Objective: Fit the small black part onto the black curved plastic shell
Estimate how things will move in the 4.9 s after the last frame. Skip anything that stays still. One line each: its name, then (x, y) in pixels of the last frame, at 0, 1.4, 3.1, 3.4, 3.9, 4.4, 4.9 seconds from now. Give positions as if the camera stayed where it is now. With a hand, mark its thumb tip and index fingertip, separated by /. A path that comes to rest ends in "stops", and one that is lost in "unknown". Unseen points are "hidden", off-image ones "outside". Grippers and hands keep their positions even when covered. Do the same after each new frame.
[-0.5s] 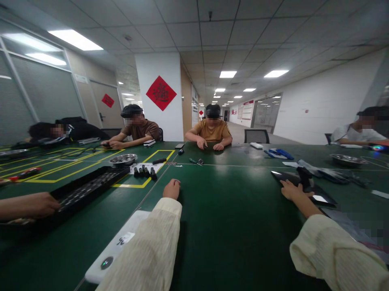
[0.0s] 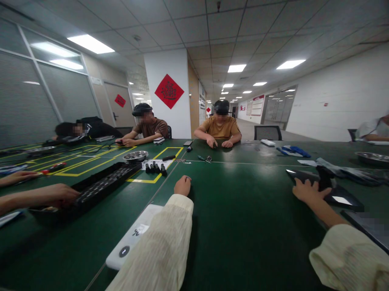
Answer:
black curved plastic shell: (324, 189) (324, 189) (323, 187) (313, 181) (293, 172) (246, 206) (247, 204)
small black plastic part: (325, 177) (307, 159) (202, 213) stops
right hand: (295, 185)/(295, 180) (308, 161)/(302, 162) (299, 181)/(319, 175) unknown

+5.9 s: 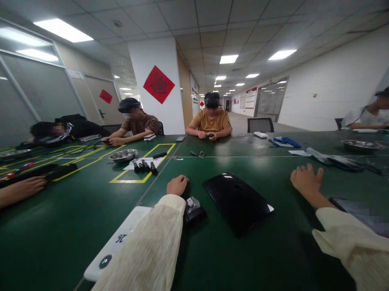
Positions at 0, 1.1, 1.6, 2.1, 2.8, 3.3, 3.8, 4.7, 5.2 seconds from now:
black curved plastic shell: (237, 201) (237, 201) (237, 201) (237, 201) (237, 201) (237, 201) (238, 195) (240, 186) (242, 186)
small black plastic part: (194, 211) (194, 211) (195, 201) (244, 170) (239, 175) (237, 175) hidden hidden hidden
small silver screw: hidden hidden hidden (219, 232) (219, 232) (219, 232) (219, 232) (219, 232) (237, 233)
left hand: (185, 179)/(188, 181) (183, 177)/(185, 181) (175, 174)/(178, 177) (178, 172)/(183, 175) (181, 173)/(185, 177) (187, 174)/(190, 180) (222, 199)/(213, 210) (227, 229)/(224, 224) (231, 228)/(232, 222)
right hand: (293, 171)/(291, 171) (199, 237)/(188, 215) (199, 209)/(189, 200) (245, 159)/(238, 151) (239, 169)/(234, 164) (232, 180)/(230, 173) unknown

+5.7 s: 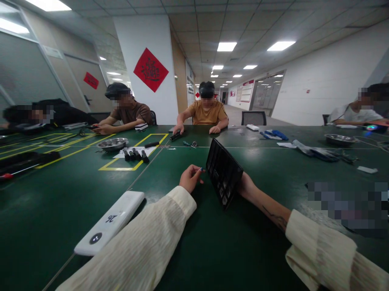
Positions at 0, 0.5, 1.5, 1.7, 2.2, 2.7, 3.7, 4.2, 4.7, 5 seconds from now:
black curved plastic shell: (224, 172) (214, 175) stops
left hand: (204, 169)/(201, 172) (203, 169)/(205, 174) (208, 172)/(196, 160) (207, 174)/(200, 160) (204, 175)/(202, 161) (204, 175)/(203, 166) (204, 175)/(199, 163) (206, 179)/(208, 174) (206, 176)/(206, 174) (206, 176)/(204, 174)
right hand: (233, 168)/(227, 169) (225, 175)/(226, 174) stops

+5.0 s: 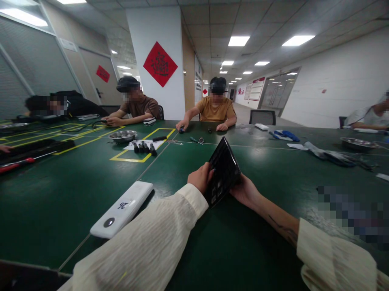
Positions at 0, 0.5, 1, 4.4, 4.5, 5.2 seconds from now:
black curved plastic shell: (222, 171) (219, 171) (221, 171) (209, 174) (212, 171) (210, 174)
small black plastic part: hidden (234, 174) (235, 175) (223, 175) stops
right hand: (233, 174)/(232, 172) (232, 175)/(232, 168) (232, 174)/(232, 170) (226, 172)/(225, 167) stops

